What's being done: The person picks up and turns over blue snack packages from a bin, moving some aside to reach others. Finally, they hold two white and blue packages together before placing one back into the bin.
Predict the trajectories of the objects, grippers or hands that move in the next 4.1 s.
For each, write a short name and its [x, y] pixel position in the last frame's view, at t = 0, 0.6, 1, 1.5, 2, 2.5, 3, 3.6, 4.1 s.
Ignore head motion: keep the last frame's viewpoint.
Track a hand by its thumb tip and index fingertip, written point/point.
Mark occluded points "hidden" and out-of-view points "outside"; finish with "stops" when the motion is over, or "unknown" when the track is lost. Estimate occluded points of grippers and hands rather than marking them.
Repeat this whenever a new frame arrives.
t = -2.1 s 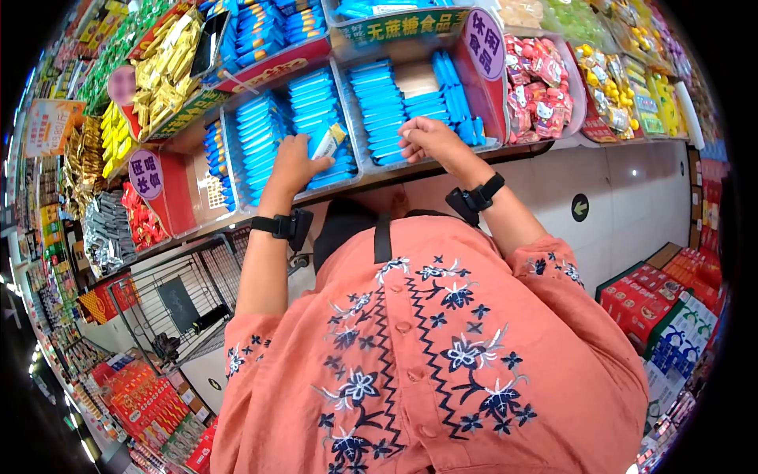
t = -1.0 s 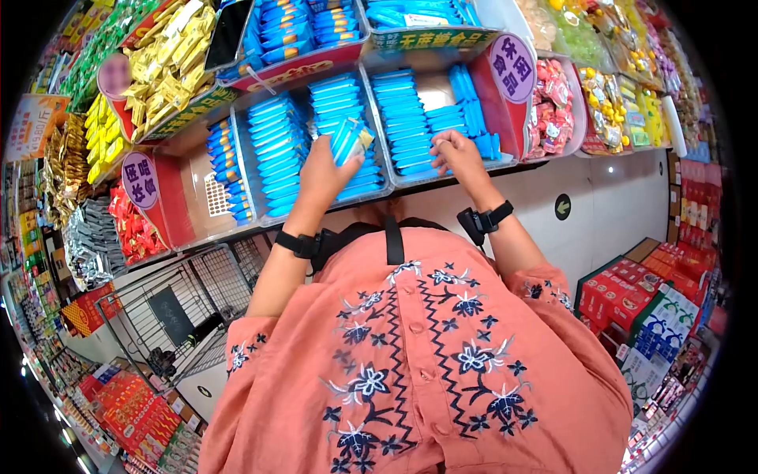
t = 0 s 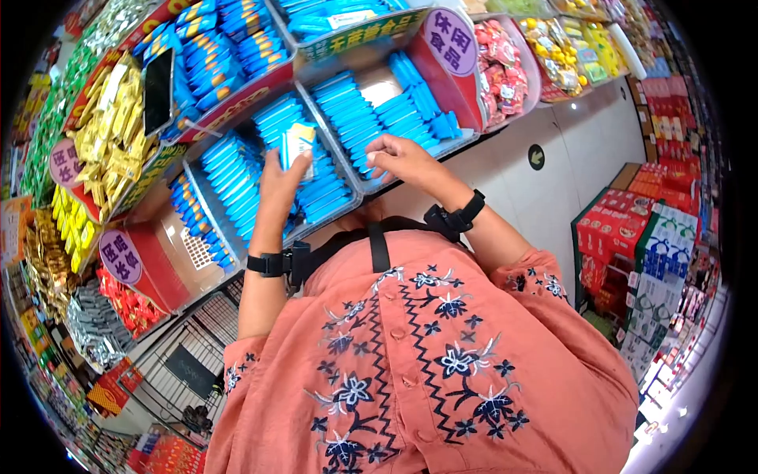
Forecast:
small stack of blue and white snack packs: [297, 146] [334, 123] [405, 105] [404, 111] [387, 120] [397, 130] [403, 134] [403, 134] hidden
blue and white snack pack: hidden hidden hidden hidden [432, 93] [431, 89] [404, 84] [383, 89] [364, 105]
left hand: [308, 152]/[289, 148] [341, 140]/[315, 129] [407, 122]/[371, 107] [408, 126]/[368, 117] [392, 134]/[357, 127] [391, 152]/[381, 125] [395, 121]/[376, 115] [364, 89]/[360, 91] [339, 89]/[369, 82]
right hand: [371, 155]/[367, 154] [429, 135]/[429, 124] [447, 121]/[447, 112] [440, 122]/[436, 116] [441, 115]/[437, 107] [446, 90]/[441, 77] [426, 80]/[416, 76] [393, 95]/[386, 78] [380, 124]/[373, 85]

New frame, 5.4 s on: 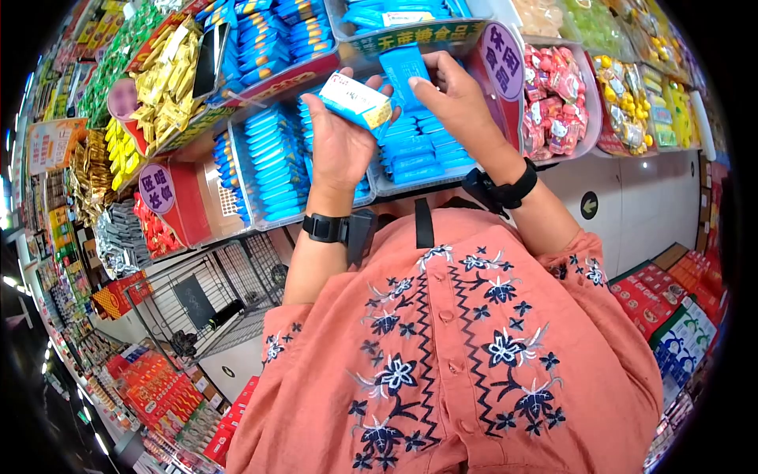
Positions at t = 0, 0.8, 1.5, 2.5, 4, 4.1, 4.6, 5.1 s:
blue and white snack pack: [355, 101] [351, 93] [401, 96] [416, 134] [408, 134] [411, 135] [413, 127] hidden
blue snack pack: [406, 76] [347, 108] [396, 111] hidden hidden hidden hidden hidden
left hand: [301, 96]/[353, 72] [317, 87]/[347, 70] [377, 93]/[389, 82] [401, 150]/[400, 126] [410, 158]/[403, 113] [411, 161]/[406, 114] [415, 153]/[400, 101] [408, 165]/[403, 113]
right hand: [412, 81]/[412, 68] [411, 94]/[407, 87] [414, 107]/[408, 95] [432, 138]/[431, 118] [430, 121]/[425, 121] [429, 123]/[424, 123] [437, 126]/[434, 126] [439, 104]/[438, 101]

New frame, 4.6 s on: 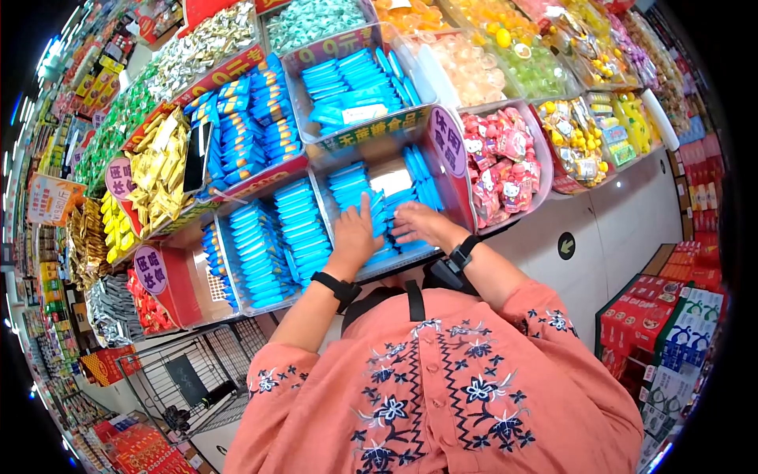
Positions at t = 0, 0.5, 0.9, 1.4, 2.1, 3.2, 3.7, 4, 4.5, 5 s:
blue cracker pack with white label: [365, 114] [365, 114] [365, 114] [359, 113] [360, 118] [357, 117] [356, 117] [353, 108] [361, 70] [365, 77]
left hand: [380, 239]/[362, 194] [375, 250]/[365, 205] [377, 251]/[367, 206] [377, 249]/[367, 204] [377, 249]/[366, 205] [378, 247]/[368, 203] [377, 245]/[368, 202] [378, 246]/[369, 202] [379, 249]/[369, 206] [385, 253]/[372, 209]
right hand: [396, 213]/[395, 212] [393, 194]/[393, 190] [369, 100]/[371, 93] [371, 108]/[372, 103] [374, 114]/[375, 107] [367, 111]/[367, 106] [364, 113]/[366, 108] [362, 106]/[365, 100] [369, 69]/[373, 73] [376, 80]/[378, 79]

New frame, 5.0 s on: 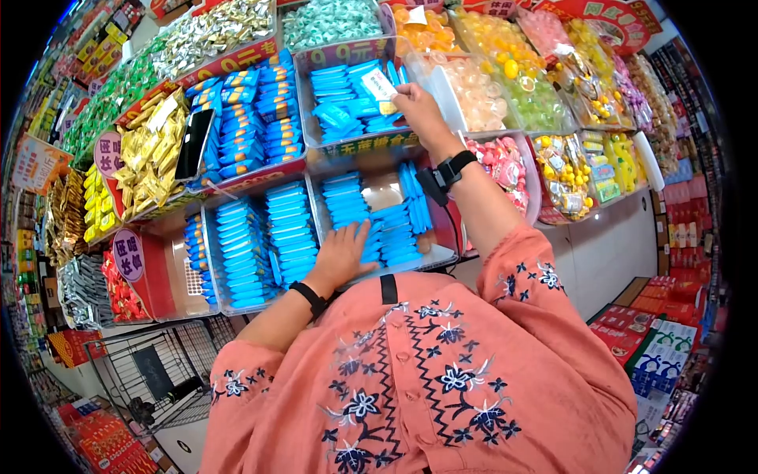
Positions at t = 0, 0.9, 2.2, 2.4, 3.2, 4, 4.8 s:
blue cracker pack with white label: [380, 90] [367, 127] [371, 124] [371, 124] [375, 124] [364, 105] [326, 165]
left hand: [374, 266]/[367, 221] [375, 262]/[365, 223] [374, 254]/[366, 223] [372, 248]/[367, 218] [357, 129]/[362, 116] [349, 107]/[342, 109] [303, 165]/[307, 160]
right hand: [391, 95]/[391, 93] [378, 114]/[372, 112] [360, 192]/[360, 191] [373, 188]/[371, 190] [387, 187]/[382, 190] [398, 156]/[391, 153] [359, 159]/[351, 160]

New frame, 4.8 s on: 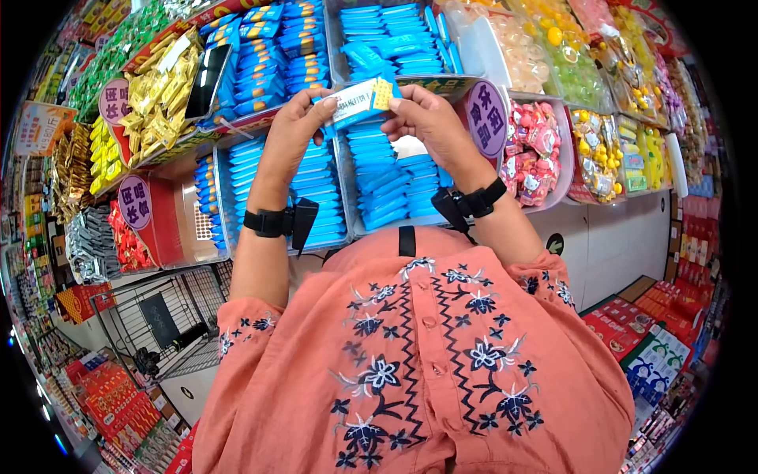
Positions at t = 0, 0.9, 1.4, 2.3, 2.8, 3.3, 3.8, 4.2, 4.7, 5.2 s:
blue cracker pack with white label: [358, 102] [338, 112] [350, 125] [357, 150] [361, 201] [396, 302] [424, 364] [415, 378] [409, 368] [402, 320]
left hand: [331, 100]/[336, 96] [308, 111]/[321, 114] [318, 128]/[324, 134] [328, 156]/[331, 160] [335, 200]/[339, 205] [369, 302]/[370, 305] [402, 367]/[398, 366] [392, 380]/[390, 378] [386, 370]/[383, 368] [378, 322]/[377, 316]
right hand: [396, 98]/[386, 100] [366, 108]/[361, 112] [367, 127]/[367, 124] [374, 148]/[371, 143] [381, 199]/[377, 191] [414, 294]/[405, 285] [439, 360]/[432, 349] [432, 374]/[424, 362] [427, 367]/[419, 354] [422, 325]/[416, 306]

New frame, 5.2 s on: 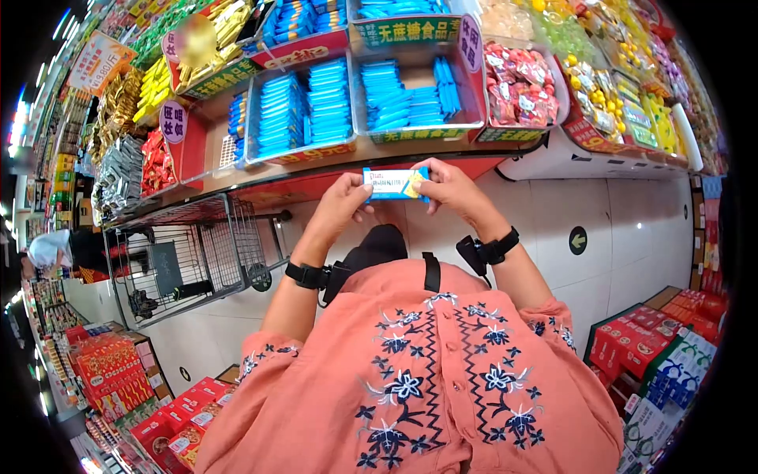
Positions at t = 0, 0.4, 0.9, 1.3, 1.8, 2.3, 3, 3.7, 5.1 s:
blue cracker pack with white label: [396, 184] [326, 116] [321, 87] [335, 72] [335, 76] [317, 74] [272, 75] stops
thin clear plastic strip: [272, 56] [272, 56] [272, 56] [271, 57] [291, 27] stops
left hand: [370, 184]/[371, 187] [303, 117]/[304, 115] [279, 64]/[274, 67] [285, 46]/[282, 54] [283, 19]/[295, 23] [304, 73]/[305, 59] [262, 75]/[260, 67] [263, 74]/[253, 66] [302, 109]/[304, 105]
right hand: [416, 183]/[412, 174] [345, 104]/[342, 98] [332, 78]/[334, 74] [349, 61]/[348, 59] [347, 66]/[348, 65] [330, 65]/[332, 63] [325, 64]/[328, 65] [339, 64]/[341, 66] [350, 62]/[350, 66]

